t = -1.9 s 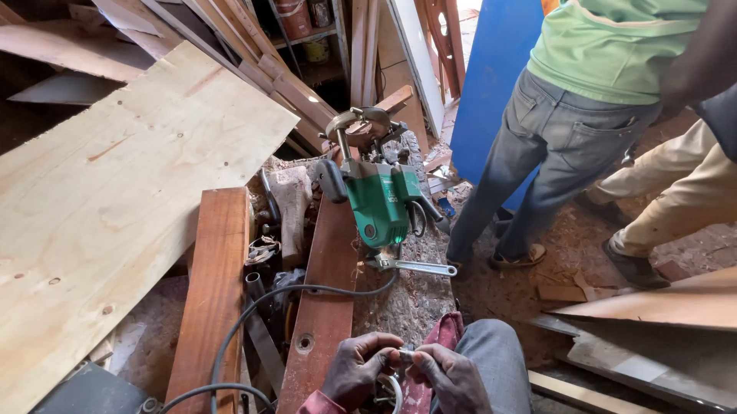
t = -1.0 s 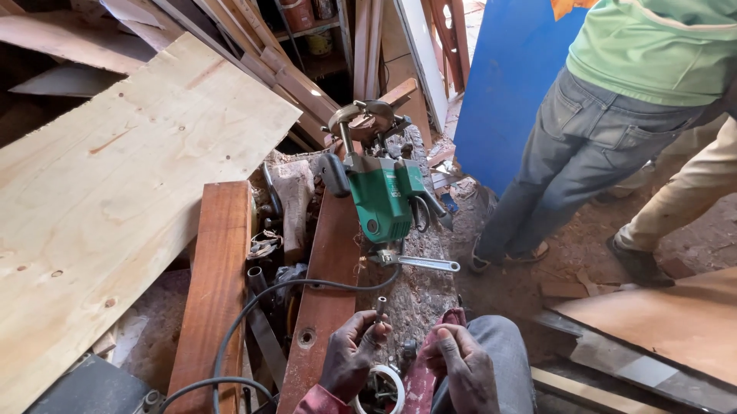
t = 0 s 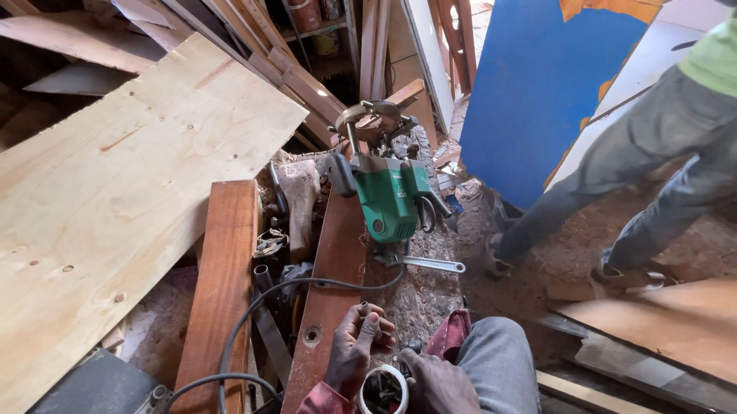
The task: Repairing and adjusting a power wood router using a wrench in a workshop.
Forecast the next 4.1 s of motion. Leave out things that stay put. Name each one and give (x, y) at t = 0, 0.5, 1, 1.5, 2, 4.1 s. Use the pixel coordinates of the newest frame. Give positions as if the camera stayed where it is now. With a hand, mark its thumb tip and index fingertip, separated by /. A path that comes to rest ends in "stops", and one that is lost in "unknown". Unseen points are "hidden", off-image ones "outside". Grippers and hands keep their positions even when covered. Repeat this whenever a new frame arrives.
small metal collet sleeve: (364, 310) (380, 320) (384, 311) (409, 305) (414, 310) hidden
left hand: (373, 317)/(380, 314) (385, 336)/(388, 319) (392, 321)/(393, 310) (407, 313)/(418, 301) (403, 318)/(422, 308) (413, 317)/(423, 315)
right hand: (408, 385)/(405, 360) (420, 368)/(411, 350) (419, 366)/(409, 347) (429, 343)/(427, 325) (439, 279)/(441, 264) unknown

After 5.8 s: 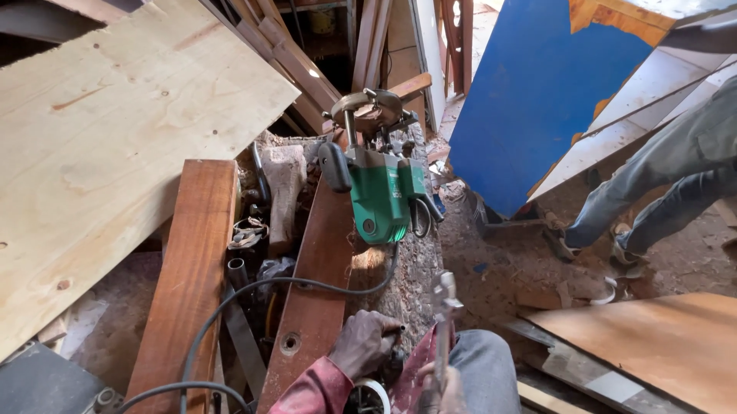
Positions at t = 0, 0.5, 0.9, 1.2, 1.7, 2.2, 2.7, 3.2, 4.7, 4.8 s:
silver adjustable wrench: (442, 334) (432, 333) (424, 332) (417, 332) (412, 332) (453, 325) (438, 339) (437, 355) stops
small metal collet sleeve: (400, 330) (402, 327) (396, 315) (397, 313) (398, 311) (403, 313) (400, 314) (401, 311) stops
left hand: (392, 331)/(403, 323) (396, 335)/(406, 325) (394, 327)/(405, 310) (398, 318)/(403, 313) stops

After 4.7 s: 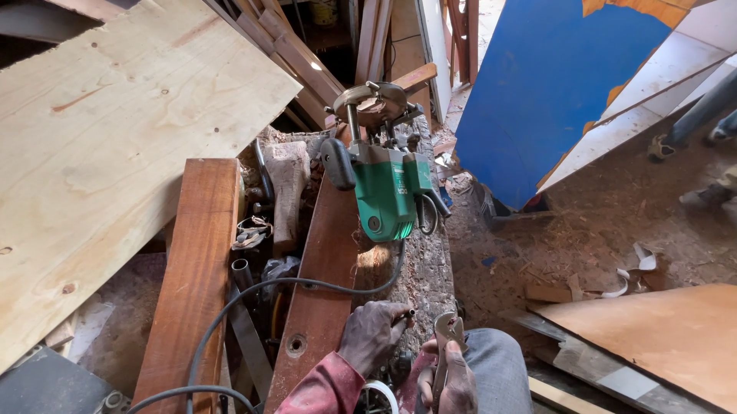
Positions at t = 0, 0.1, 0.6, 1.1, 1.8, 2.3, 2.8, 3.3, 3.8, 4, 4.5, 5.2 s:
silver adjustable wrench: (442, 361) (442, 361) (440, 362) (439, 362) (439, 364) (439, 363) (436, 355) (444, 344) (429, 335) (480, 330) (424, 335) (425, 331)
right hand: (457, 349)/(431, 342) (450, 354)/(427, 343) (452, 353)/(433, 337) (451, 351)/(433, 336) (453, 352)/(428, 336) (449, 352)/(422, 336) (425, 371)/(415, 354) (431, 375)/(431, 348) (434, 363)/(417, 357) (462, 363)/(443, 354) (419, 371)/(410, 366) (428, 357)/(412, 376)

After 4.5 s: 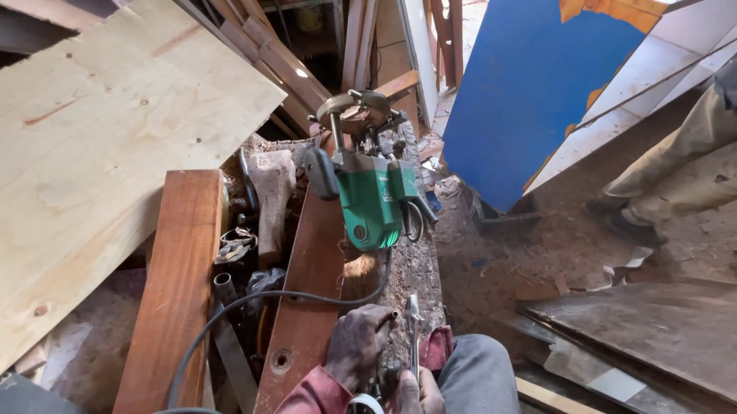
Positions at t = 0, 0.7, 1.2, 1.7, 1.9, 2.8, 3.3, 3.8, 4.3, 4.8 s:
silver adjustable wrench: (413, 342) (414, 337) (409, 343) (411, 340) (412, 333) (407, 339) (415, 340) (412, 341) (417, 337) (431, 326)
right hand: (409, 378)/(400, 374) (416, 364)/(401, 384) (411, 368)/(401, 376) (426, 362)/(411, 370) (424, 351)/(408, 363) (449, 345)/(425, 368) (421, 362)/(409, 375) (419, 366)/(411, 371) (422, 358)/(411, 371) (424, 358)/(412, 359)

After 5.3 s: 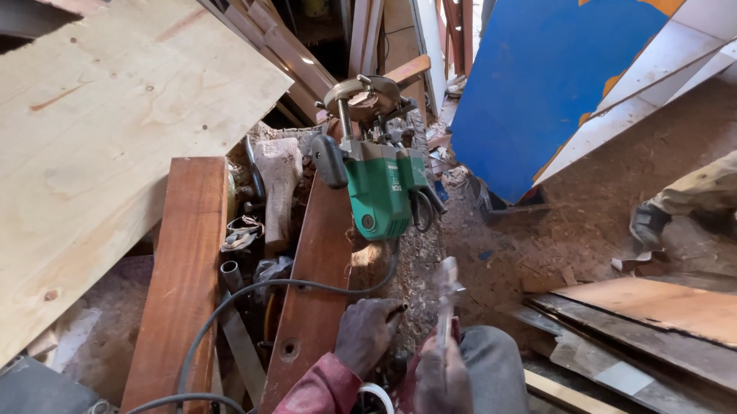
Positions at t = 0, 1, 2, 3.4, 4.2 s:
silver adjustable wrench: (444, 313) (484, 314) (472, 328) (448, 338) (434, 332)
small metal collet sleeve: (402, 308) (399, 313) (401, 314) (405, 298) (399, 293)
left hand: (398, 316)/(401, 312) (399, 321)/(400, 311) (399, 319)/(400, 316) (401, 297)/(411, 301) (400, 293)/(407, 292)
right hand: (433, 349)/(425, 350) (433, 350)/(419, 351) (430, 352)/(415, 364) (432, 363)/(422, 364) (424, 359)/(428, 347)

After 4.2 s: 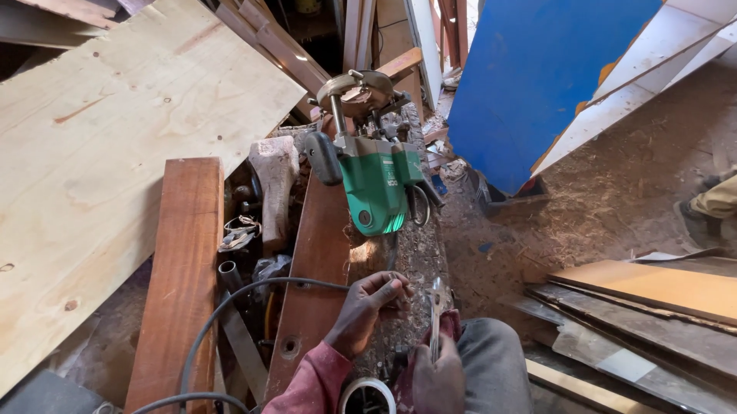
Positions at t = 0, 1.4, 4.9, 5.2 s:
silver adjustable wrench: (435, 322) (426, 325) (431, 289) (431, 289)
small metal collet sleeve: (398, 284) (408, 290) (412, 307) (423, 301)
right hand: (426, 349)/(430, 338) (435, 350)/(436, 323) (413, 331)/(417, 328) (424, 326)/(426, 322)

